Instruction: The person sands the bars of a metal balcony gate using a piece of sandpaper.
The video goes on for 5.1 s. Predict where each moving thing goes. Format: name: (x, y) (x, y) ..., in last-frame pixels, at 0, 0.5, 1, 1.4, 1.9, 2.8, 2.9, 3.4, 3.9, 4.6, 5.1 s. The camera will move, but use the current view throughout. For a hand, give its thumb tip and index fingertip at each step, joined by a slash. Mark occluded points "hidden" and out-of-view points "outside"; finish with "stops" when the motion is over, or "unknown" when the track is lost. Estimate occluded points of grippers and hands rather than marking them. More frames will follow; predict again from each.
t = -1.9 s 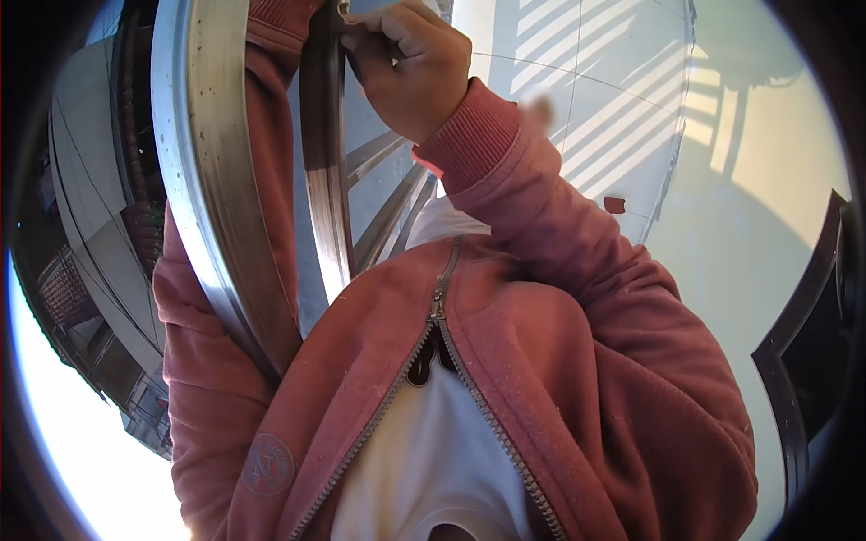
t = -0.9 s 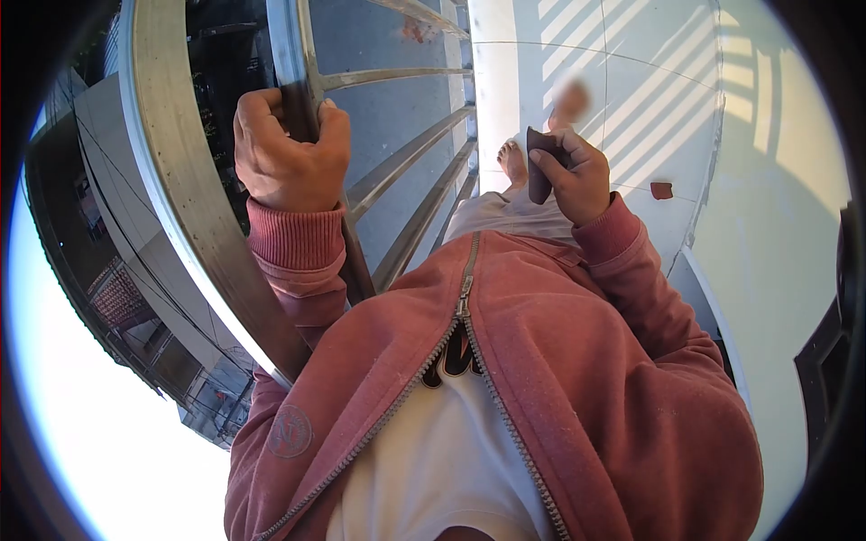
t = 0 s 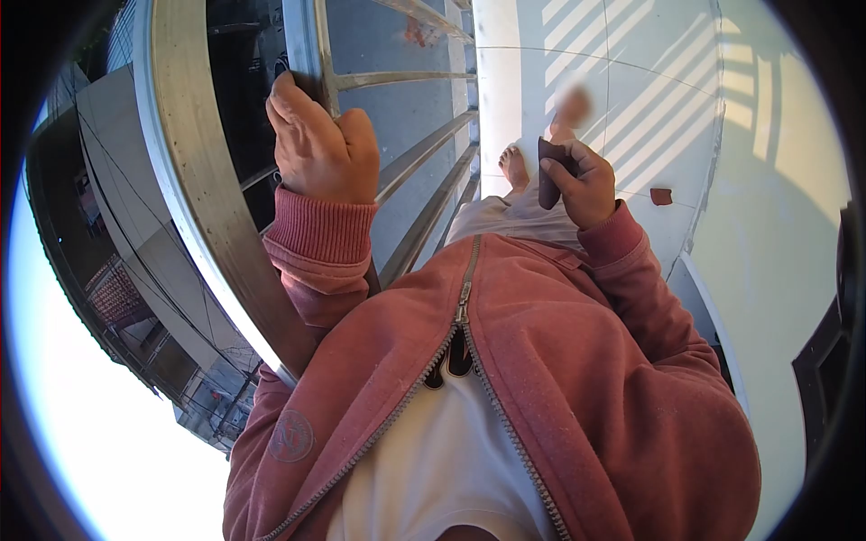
small folded worn sandpaper: (551, 172) (550, 173) (550, 181) (542, 186) (529, 176) (307, 122) (302, 62) (393, 158) (419, 210) (411, 198) (334, 112)
left hand: (331, 113)/(306, 81) (333, 111)/(297, 79) (335, 96)/(302, 91) (334, 88)/(298, 87) (342, 83)/(304, 74) (366, 215)/(313, 151) (369, 215)/(319, 153) (367, 209)/(299, 153) (378, 188)/(369, 137) (382, 207)/(363, 176) (390, 212)/(304, 159)
right hand: (549, 160)/(553, 156) (547, 163)/(548, 158) (545, 171)/(547, 163) (540, 177)/(543, 167) (524, 170)/(526, 160) (344, 101)/(312, 120) (344, 71)/(315, 73) (390, 155)/(375, 138) (426, 179)/(395, 139) (435, 250)/(387, 177) (336, 158)/(330, 98)

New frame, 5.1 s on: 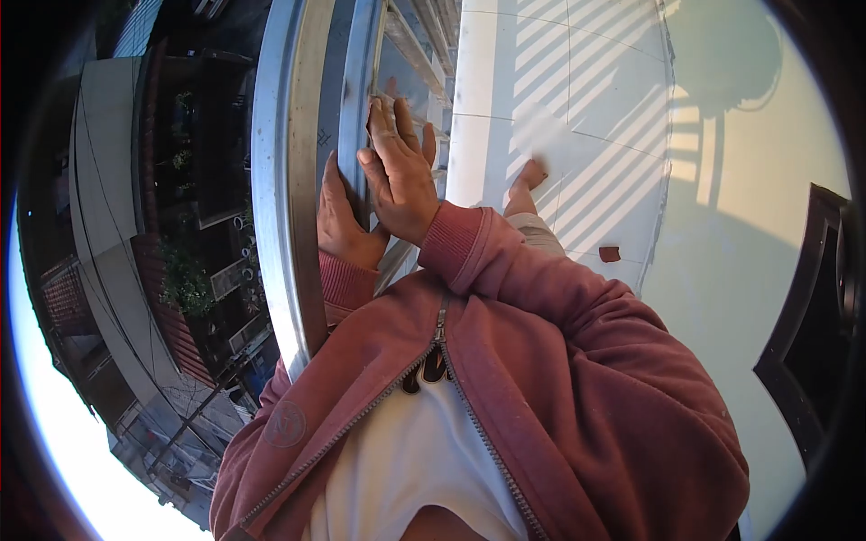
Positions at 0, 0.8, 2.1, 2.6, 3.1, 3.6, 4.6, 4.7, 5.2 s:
small folded worn sandpaper: (375, 115) (369, 110) (370, 108) (370, 106) (371, 106) (379, 102) (369, 106) (374, 66) (366, 117)
right hand: (366, 152)/(374, 104) (363, 138)/(381, 87) (370, 146)/(377, 96) (374, 147)/(377, 100) (379, 152)/(378, 109) (383, 142)/(383, 95) (373, 145)/(376, 102) (374, 107)/(377, 66) (376, 147)/(379, 102)

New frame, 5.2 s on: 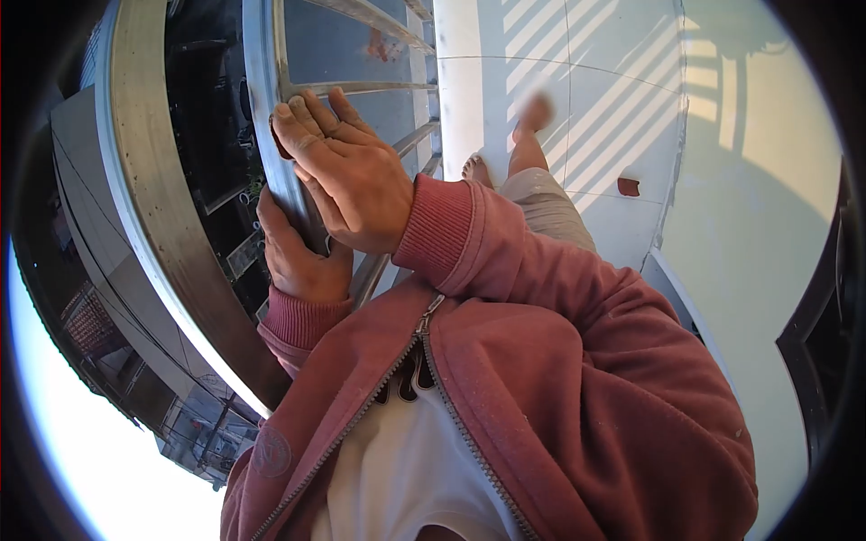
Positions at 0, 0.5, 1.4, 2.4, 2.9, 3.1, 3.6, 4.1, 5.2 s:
small folded worn sandpaper: (277, 133) (275, 120) (634, 272) (645, 246) hidden hidden hidden hidden hidden
reddish-brown sandpaper sheet: (628, 187) (628, 187) (628, 187) (628, 187) (628, 187) (616, 196) (711, 296) (722, 375) (708, 374)
left hand: (352, 217)/(273, 179) (329, 220)/(267, 175) (311, 82)/(271, 61) (263, 282)/(222, 283) (528, 183)/(519, 178) (524, 186)/(519, 180) (468, 246)/(324, 274) (738, 389)/(739, 382) (728, 398)/(727, 390)
right hand: (304, 165)/(286, 109) (295, 167)/(285, 106) (631, 287)/(638, 267) (656, 247)/(659, 243) (621, 204)/(620, 196) (627, 198)/(629, 189) (734, 314)/(741, 293) (745, 394)/(744, 386) (739, 374)/(727, 377)

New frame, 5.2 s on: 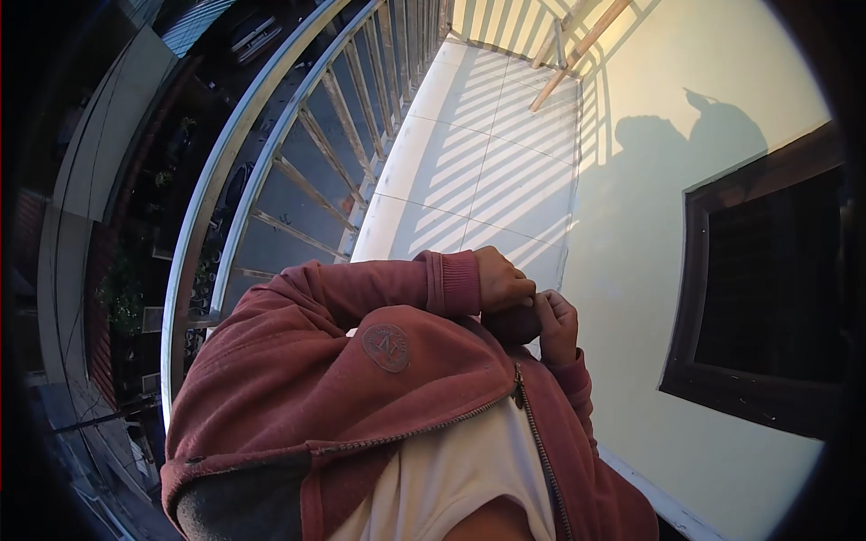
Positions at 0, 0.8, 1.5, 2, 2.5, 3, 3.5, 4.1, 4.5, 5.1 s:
reddish-brown sandpaper sheet: (513, 323) (516, 267) (581, 311) (430, 198) (332, 127) (300, 113) (302, 117) (305, 104) (298, 113) (308, 96)
torn reddish-brown sandpaper piece: hidden (546, 342) hidden hidden (538, 305) stops
left hand: (525, 303)/(518, 293) (532, 236)/(528, 243) (573, 329)/(573, 334) (409, 205)/(426, 220) (199, 249)/(188, 196) (193, 180)/(213, 191) (191, 195)/(203, 202) (190, 182)/(210, 197) stops
right hand: (536, 294)/(528, 307) (603, 347)/(592, 350) (577, 324)/(592, 294) (424, 187)/(425, 158) (320, 124)/(323, 120) (292, 124)/(301, 107) (291, 121)/(304, 110) (296, 112)/(310, 99) (290, 119)/(303, 107) (299, 107)/(309, 97)

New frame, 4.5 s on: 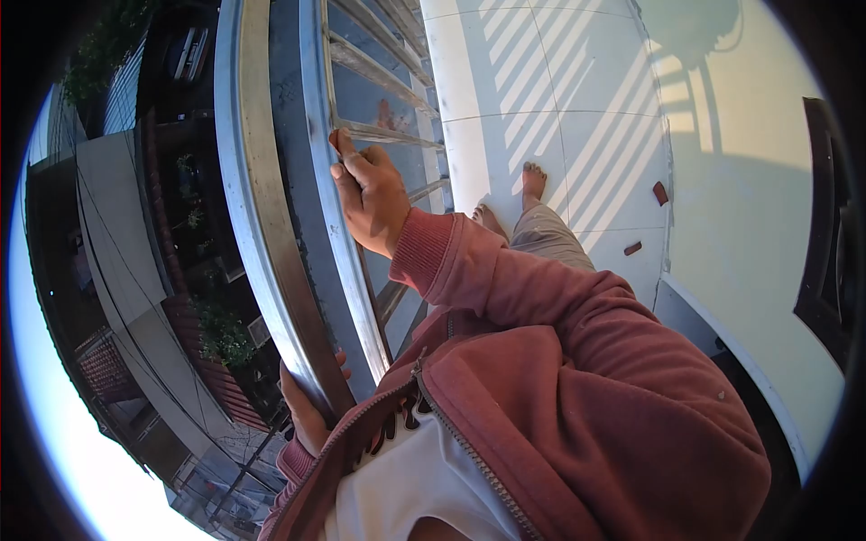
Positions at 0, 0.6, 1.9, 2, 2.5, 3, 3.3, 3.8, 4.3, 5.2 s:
reddish-brown sandpaper sheet: (337, 142) (333, 104) (331, 105) (332, 129) (332, 130) (331, 114) (337, 127) (337, 127) (340, 133) (332, 128)
right hand: (336, 167)/(339, 131) (335, 137)/(337, 107) (336, 138)/(336, 105) (334, 155)/(334, 121) (338, 161)/(338, 126) (337, 154)/(339, 114) (341, 154)/(342, 121) (341, 159)/(340, 124) (364, 158)/(355, 124) (357, 151)/(347, 124)

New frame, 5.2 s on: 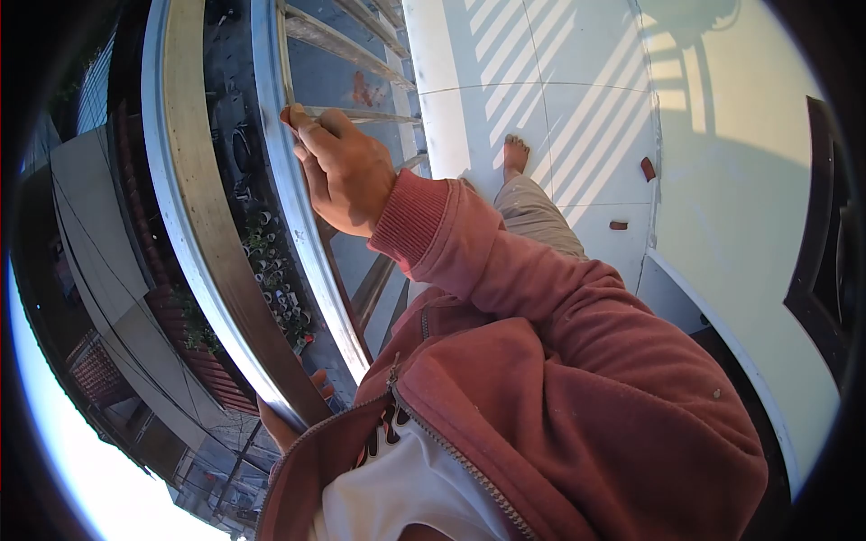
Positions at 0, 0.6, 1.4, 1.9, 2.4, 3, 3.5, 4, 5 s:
reddish-brown sandpaper sheet: (288, 118) (265, 106) (287, 97) (339, 207) (597, 163) (662, 120) (597, 88) (444, 43) (495, 157)
left hand: (251, 382)/(291, 359) (250, 387)/(289, 362) (255, 380)/(292, 358) (243, 381)/(255, 324) (299, 104)/(253, 83) (267, 140)/(274, 141) (279, 154)/(289, 144) (273, 103)/(278, 90) (321, 134)/(270, 115)
right hand: (319, 142)/(306, 111) (297, 150)/(279, 109) (294, 129)/(291, 94) (361, 231)/(346, 206) (593, 171)/(586, 152) (657, 124)/(649, 106) (596, 93)/(581, 71) (435, 58)/(425, 40) (498, 158)/(491, 166)

